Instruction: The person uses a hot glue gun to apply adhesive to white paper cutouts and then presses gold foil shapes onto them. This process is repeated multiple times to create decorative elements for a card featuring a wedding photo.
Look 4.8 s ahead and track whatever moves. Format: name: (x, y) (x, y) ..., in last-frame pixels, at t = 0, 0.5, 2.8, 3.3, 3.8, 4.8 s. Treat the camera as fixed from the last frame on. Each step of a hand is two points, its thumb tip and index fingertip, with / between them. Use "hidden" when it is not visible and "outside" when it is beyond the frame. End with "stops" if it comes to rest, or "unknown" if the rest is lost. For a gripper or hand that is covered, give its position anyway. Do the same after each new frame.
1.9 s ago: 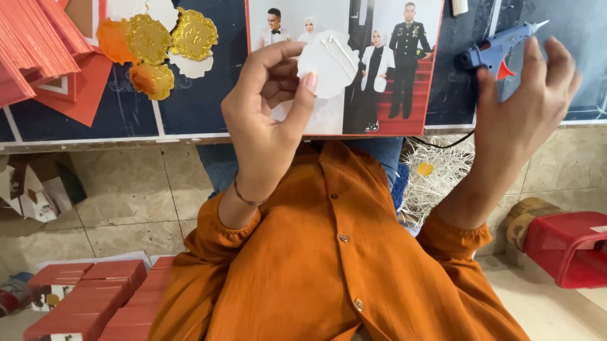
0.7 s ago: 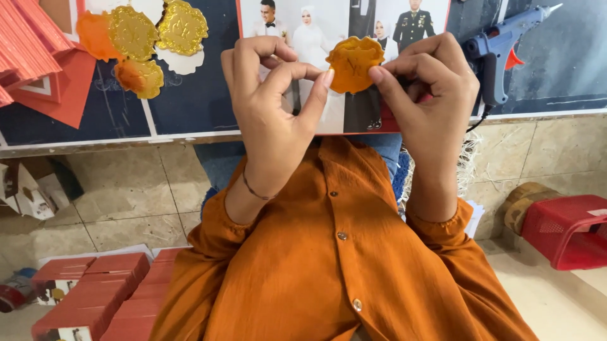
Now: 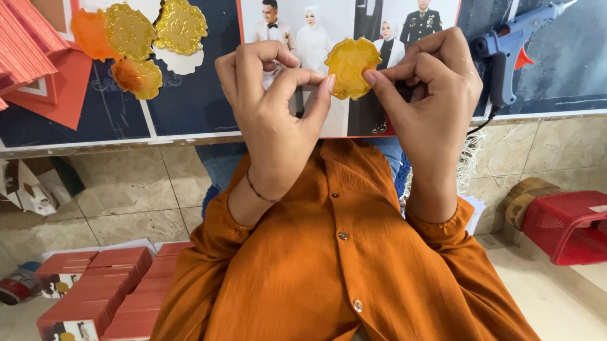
gold foil seal with white back: (353, 68) (352, 70) (386, 59) hidden hidden hidden
gold foil seal with white back: (179, 27) (179, 27) (179, 27) (177, 28) (165, 17) (177, 11)
red-bordered wedding photo card: (347, 61) (347, 61) (380, 53) outside stops
right hand: (366, 65)/(385, 77) (366, 66)/(384, 79) (465, 48)/(467, 64) outside (585, 56)/(578, 43) (493, 74)/(531, 48)

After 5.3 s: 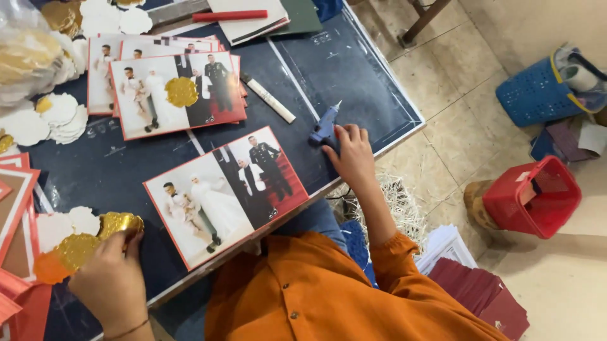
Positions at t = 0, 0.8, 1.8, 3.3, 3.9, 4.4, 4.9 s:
blue hot glue gun: (326, 128) (337, 124) (268, 208) (262, 209) (325, 138) (287, 148) (287, 148)
gold foil seal with white back: (121, 227) (114, 229) (212, 205) (195, 207) (198, 204) (199, 201) (230, 183)
left hand: (137, 233)/(130, 235) (103, 241)/(92, 246) (195, 221)/(188, 216) (178, 225)/(166, 221) (182, 219)/(170, 215) (191, 216)/(182, 220) (216, 213)/(211, 209)
right hand: (324, 147)/(338, 127) (337, 148)/(338, 134) (270, 221)/(285, 204) (268, 220)/(289, 207) (328, 149)/(340, 143) (281, 165)/(289, 147) (238, 185)/(246, 183)

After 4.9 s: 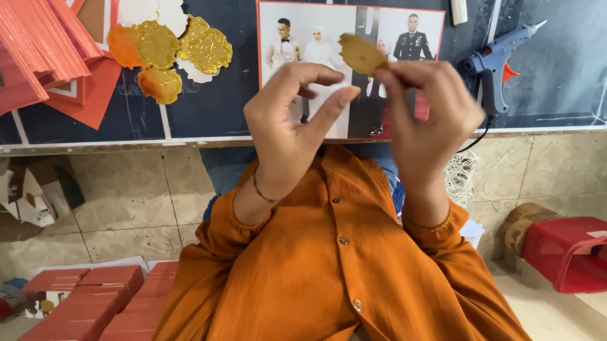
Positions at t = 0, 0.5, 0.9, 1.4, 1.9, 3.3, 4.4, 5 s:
gold foil seal with white back: (363, 55) (366, 61) (358, 70) (355, 76) (354, 77) hidden (382, 74) hidden
red-bordered wedding photo card: (350, 72) (350, 72) (350, 72) (350, 72) (350, 72) (355, 65) (377, 66) hidden
left hand: (348, 88)/(338, 78) (343, 68)/(332, 76) (336, 77)/(321, 88) (336, 82)/(320, 94) (336, 84)/(319, 96) (461, 68)/outside (148, 4)/outside (230, 62)/(204, 43)
right hand: (382, 65)/(390, 68) (382, 67)/(385, 71) (372, 73)/(380, 83) (367, 78)/(382, 94) (366, 79)/(382, 95) (467, 64)/(469, 60) (440, 81)/(448, 86) outside

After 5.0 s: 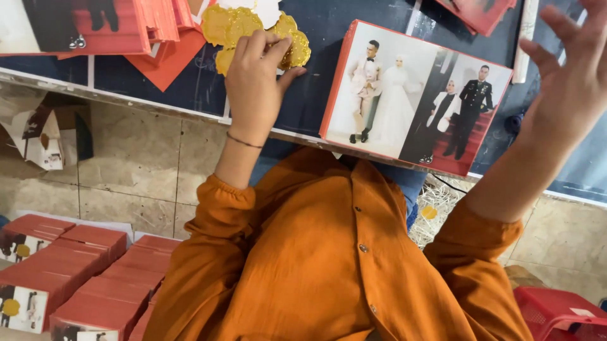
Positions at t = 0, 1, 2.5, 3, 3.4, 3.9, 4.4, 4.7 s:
blue hot glue gun: (517, 123) (601, 124) (482, 171) (508, 148) (476, 160) (564, 124) (553, 118) (553, 118)
gold foil seal with white back: (290, 48) (403, 86) (414, 84) (422, 98) (414, 82) (404, 82) (423, 91) (428, 86)
left hand: (303, 64)/(288, 42) (393, 89)/(390, 91) (400, 91)/(392, 88) (408, 102)/(401, 99) (399, 89)/(392, 87) (392, 89)/(383, 71) (408, 96)/(401, 97) (420, 105)/(409, 92)
right hand: (601, 17)/outside (551, 157)/(567, 140) (461, 179)/(471, 186) (482, 160)/(484, 167) (455, 167)/(473, 181) (531, 134)/(562, 139) (430, 120)/(454, 110) (438, 103)/(442, 106)

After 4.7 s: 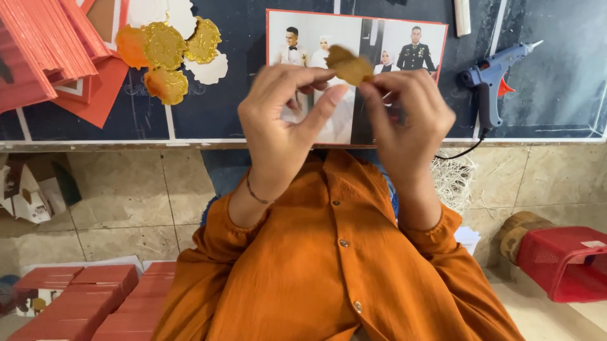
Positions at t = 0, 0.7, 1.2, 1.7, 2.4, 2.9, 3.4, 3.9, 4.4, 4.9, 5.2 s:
gold foil seal with white back: (349, 65) (362, 79) (358, 84) (357, 86) (355, 86) (353, 85) (355, 86) (356, 86) (407, 87) hidden hidden
red-bordered wedding photo card: (354, 81) (354, 81) (354, 81) (354, 81) (354, 81) (354, 81) (351, 80) (355, 81) (406, 83) (416, 9) (416, 9)
left hand: (340, 88)/(329, 77) (340, 84)/(329, 91) (335, 89)/(325, 96) (334, 89)/(323, 99) (335, 91)/(322, 101) (342, 82)/(309, 45) (435, 94)/(431, 6) (120, 13)/outside (177, 61)/(147, 47) (185, 60)/(141, 49) (173, 59)/(128, 38)
right hand: (366, 80)/(373, 82) (378, 82)/(382, 88) (371, 87)/(381, 101) (369, 89)/(383, 105) (368, 91)/(384, 108) (374, 87)/(363, 79) (458, 80)/(461, 73) (417, 95)/(433, 91) (490, 70)/(484, 78) outside (546, 55)/(545, 40)

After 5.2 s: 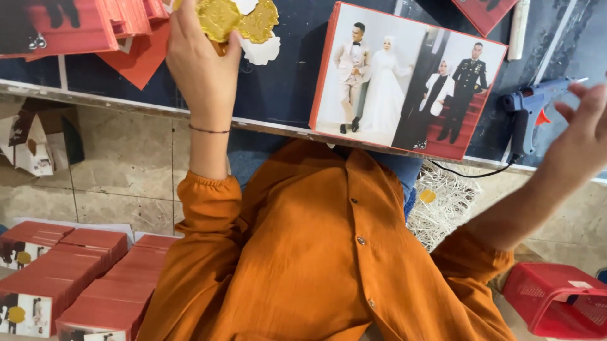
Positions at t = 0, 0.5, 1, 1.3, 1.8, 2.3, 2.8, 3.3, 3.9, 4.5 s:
blue hot glue gun: (531, 102) (531, 102) (531, 102) (531, 102) (552, 97) (480, 154) (474, 152) (486, 149) (465, 159) (481, 144)
gold foil seal with white back: (217, 18) (313, 54) (428, 100) (422, 102) (416, 91) (424, 96) (415, 89) (409, 84) (403, 80) (403, 93)
left hand: (231, 29)/(196, 0) (317, 60)/(294, 39) (426, 136)/(423, 96) (407, 109)/(403, 101) (402, 98)/(391, 93) (411, 103)/(397, 104) (401, 99)/(387, 94) (394, 95)/(382, 87) (386, 93)/(375, 90) (388, 102)/(377, 93)
right hand: (604, 87)/(603, 73) (481, 112)/(482, 104) (433, 107)/(431, 116) (495, 124)/(480, 106) (527, 123)/(544, 109) (463, 161)/(470, 156) (455, 158)/(468, 156) (465, 159)/(477, 161) (445, 168)/(469, 180) (459, 149)/(476, 159)

